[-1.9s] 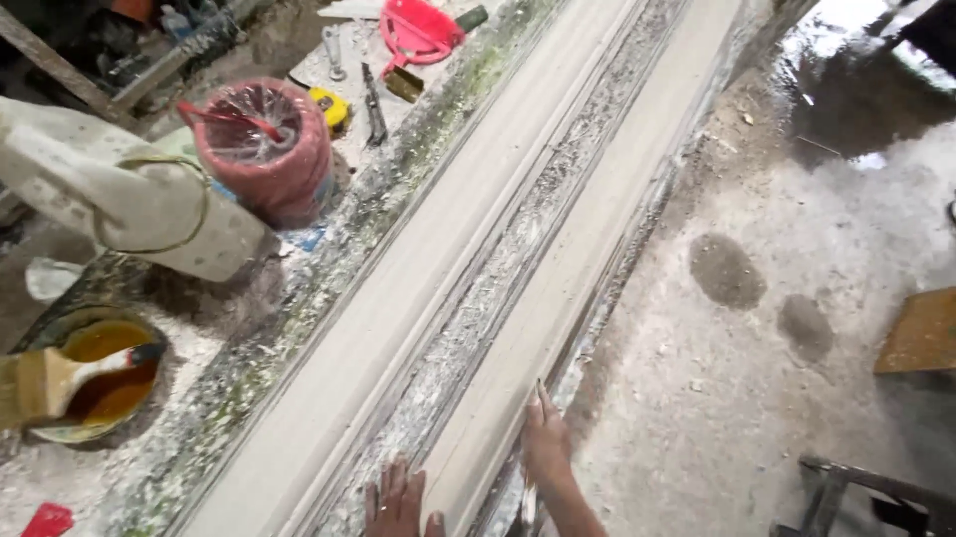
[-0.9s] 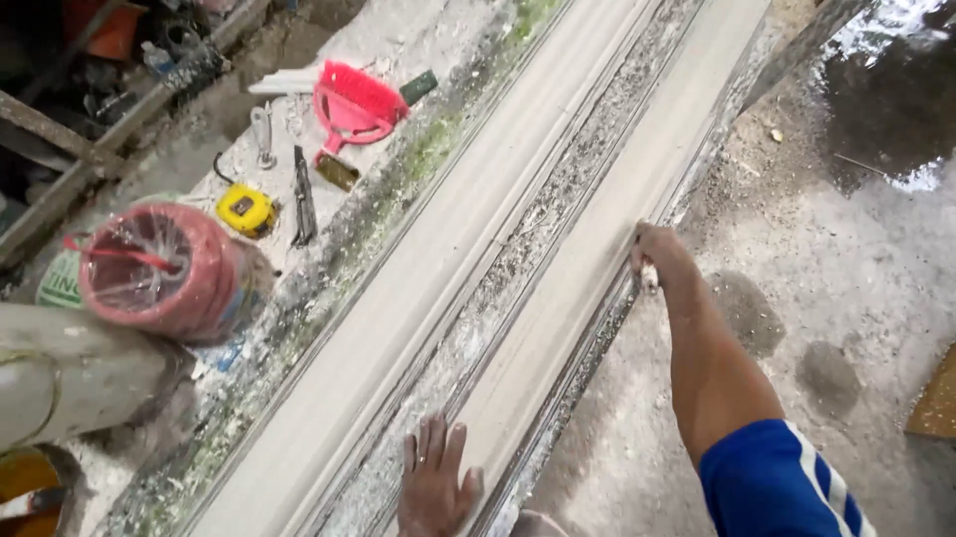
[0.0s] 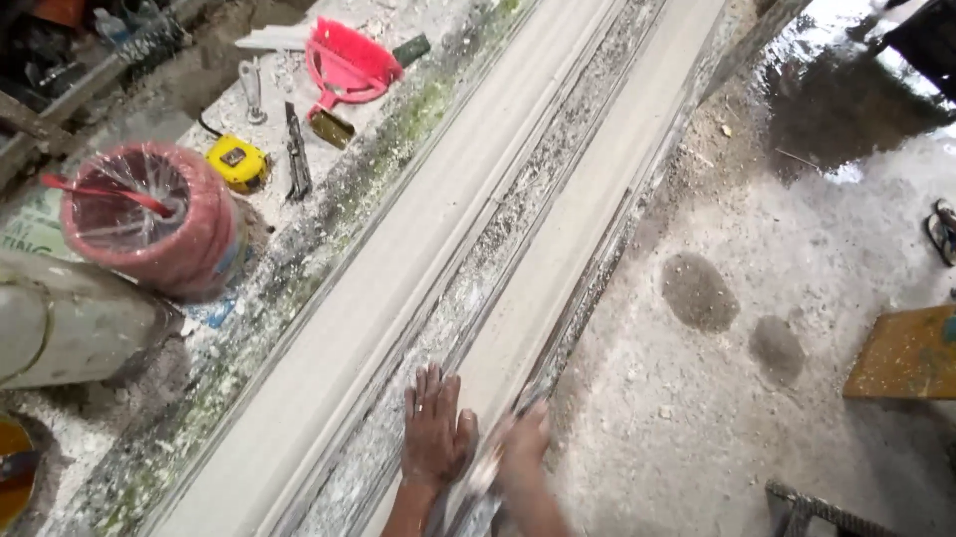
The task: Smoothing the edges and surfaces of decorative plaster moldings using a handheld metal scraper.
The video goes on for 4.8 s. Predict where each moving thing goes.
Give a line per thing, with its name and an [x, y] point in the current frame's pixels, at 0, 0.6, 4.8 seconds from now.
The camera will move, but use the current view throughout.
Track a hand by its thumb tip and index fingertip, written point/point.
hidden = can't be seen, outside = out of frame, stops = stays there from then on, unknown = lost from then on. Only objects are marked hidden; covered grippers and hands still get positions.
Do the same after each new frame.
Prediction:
handheld metal scraper: [499, 445] [564, 338] [649, 180]
left hand: [467, 412]/[456, 374] [476, 407]/[457, 374] [574, 239]/[564, 213]
right hand: [545, 404]/[533, 401] [581, 299]/[598, 291] [656, 170]/[644, 171]

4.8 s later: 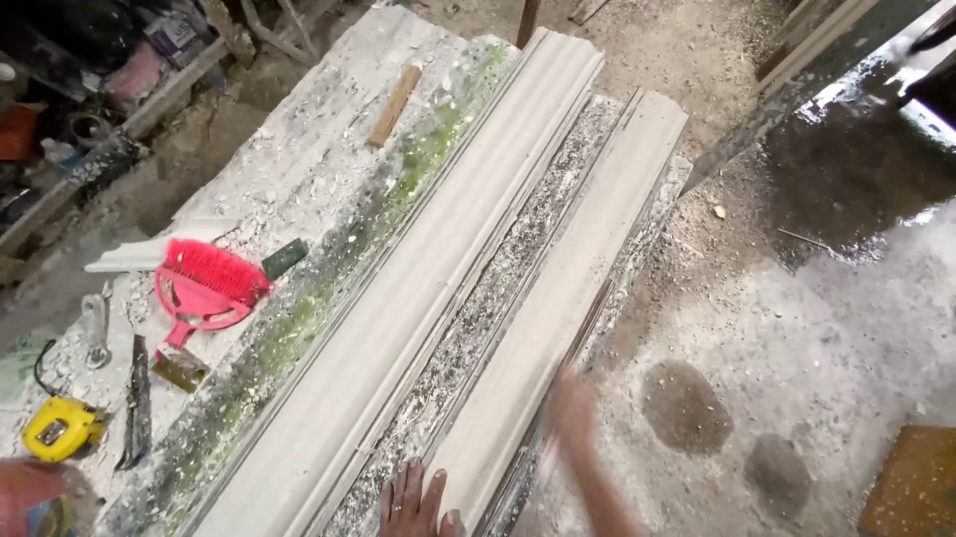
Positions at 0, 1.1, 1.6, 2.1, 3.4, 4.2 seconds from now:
handheld metal scraper: [557, 406] [640, 247] [673, 190] [742, 125] [656, 241] [676, 78]
right hand: [566, 393]/[552, 392] [640, 228]/[645, 222] [670, 172]/[676, 167] [738, 118]/[732, 115] [692, 232]/[654, 234] [702, 80]/[679, 84]

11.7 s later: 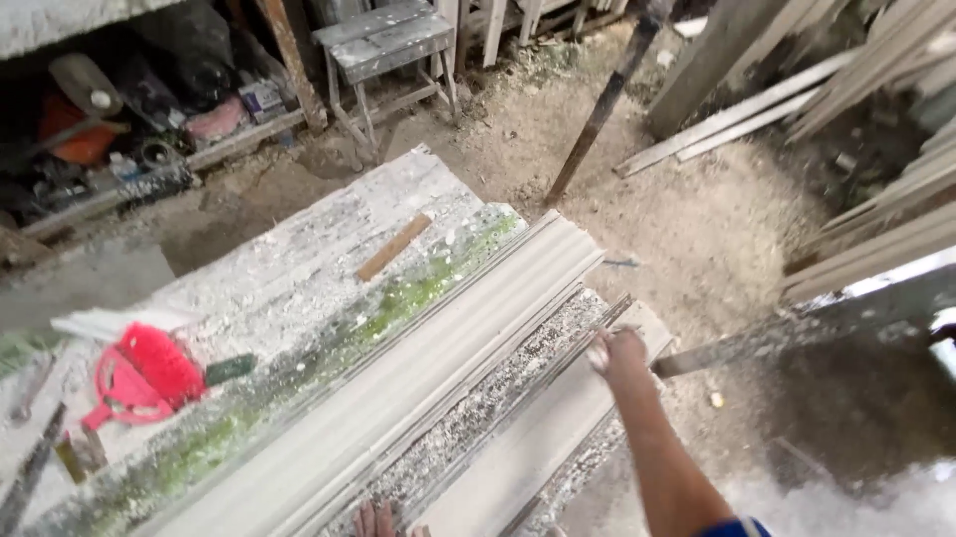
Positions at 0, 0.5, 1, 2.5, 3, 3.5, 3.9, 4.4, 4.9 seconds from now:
handheld metal scraper: [602, 346] [497, 416] [526, 404] [558, 369] [565, 360] [558, 367] [536, 396] [426, 503] outside
right hand: [595, 343]/[609, 349] [501, 386]/[497, 401] [528, 388]/[533, 375] [554, 392]/[554, 363] [567, 362]/[554, 349] [566, 368]/[555, 357] [541, 400]/[523, 397] [430, 517]/[416, 508] outside

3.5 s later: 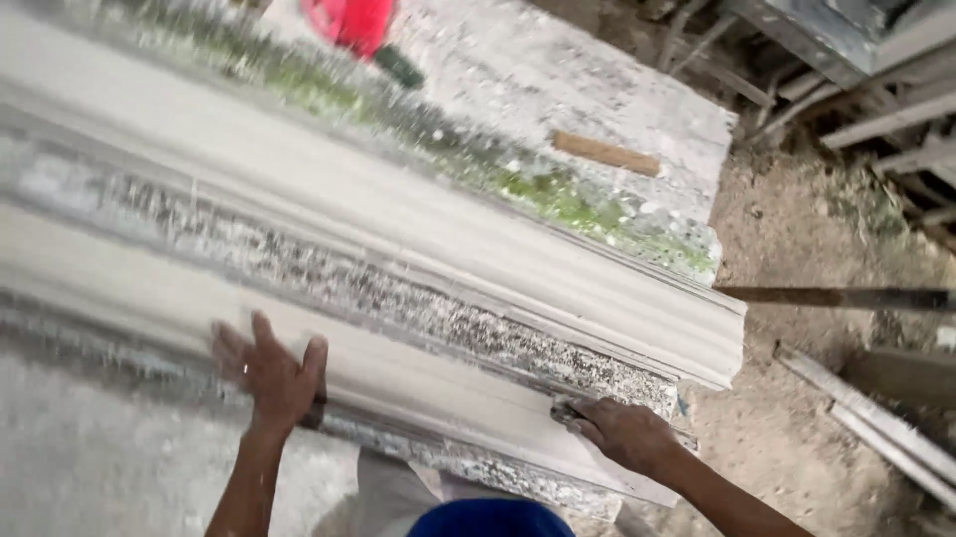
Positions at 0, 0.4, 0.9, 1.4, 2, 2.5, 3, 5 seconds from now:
handheld metal scraper: [568, 412] [528, 405] [369, 348] [155, 278] outside [93, 237] [42, 221] outside
left hand: [318, 343]/[255, 312] [315, 356]/[247, 318] [302, 364]/[237, 327] [262, 368]/[201, 340] [131, 295]/[35, 269] [74, 290]/[12, 270] outside outside
right hand: [573, 423]/[573, 402] [529, 414]/[517, 391] [360, 360]/[359, 339] [115, 279]/[191, 284] outside/[60, 227] [69, 235]/[102, 222] [13, 211]/[43, 189] outside

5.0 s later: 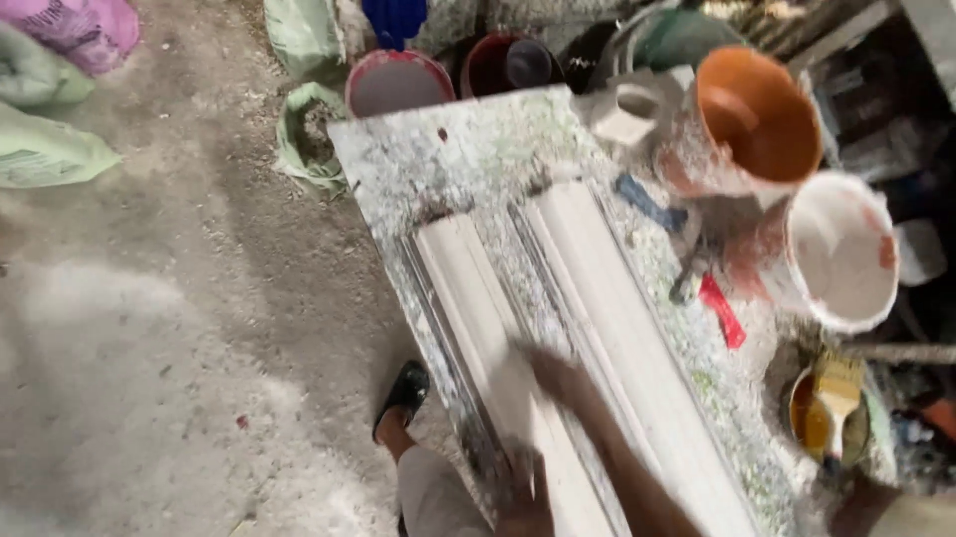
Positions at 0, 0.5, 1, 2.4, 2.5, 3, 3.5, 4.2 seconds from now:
handheld metal scraper: [523, 352] [478, 266] [498, 293] [522, 301] [486, 228] [481, 197] [489, 215] [381, 127]
left hand: [530, 485]/[538, 452] [472, 327]/[441, 280] [479, 293]/[437, 208] [474, 294]/[441, 229] [472, 302]/[439, 231] [470, 299]/[439, 225] [468, 295]/[445, 226] [335, 111]/[333, 119]
right hand: [551, 369]/[527, 346] [478, 264]/[480, 257] [511, 313]/[496, 282] [518, 320]/[520, 304] [487, 235]/[485, 243] [482, 202]/[478, 224] [487, 225]/[484, 241] [387, 146]/[389, 141]

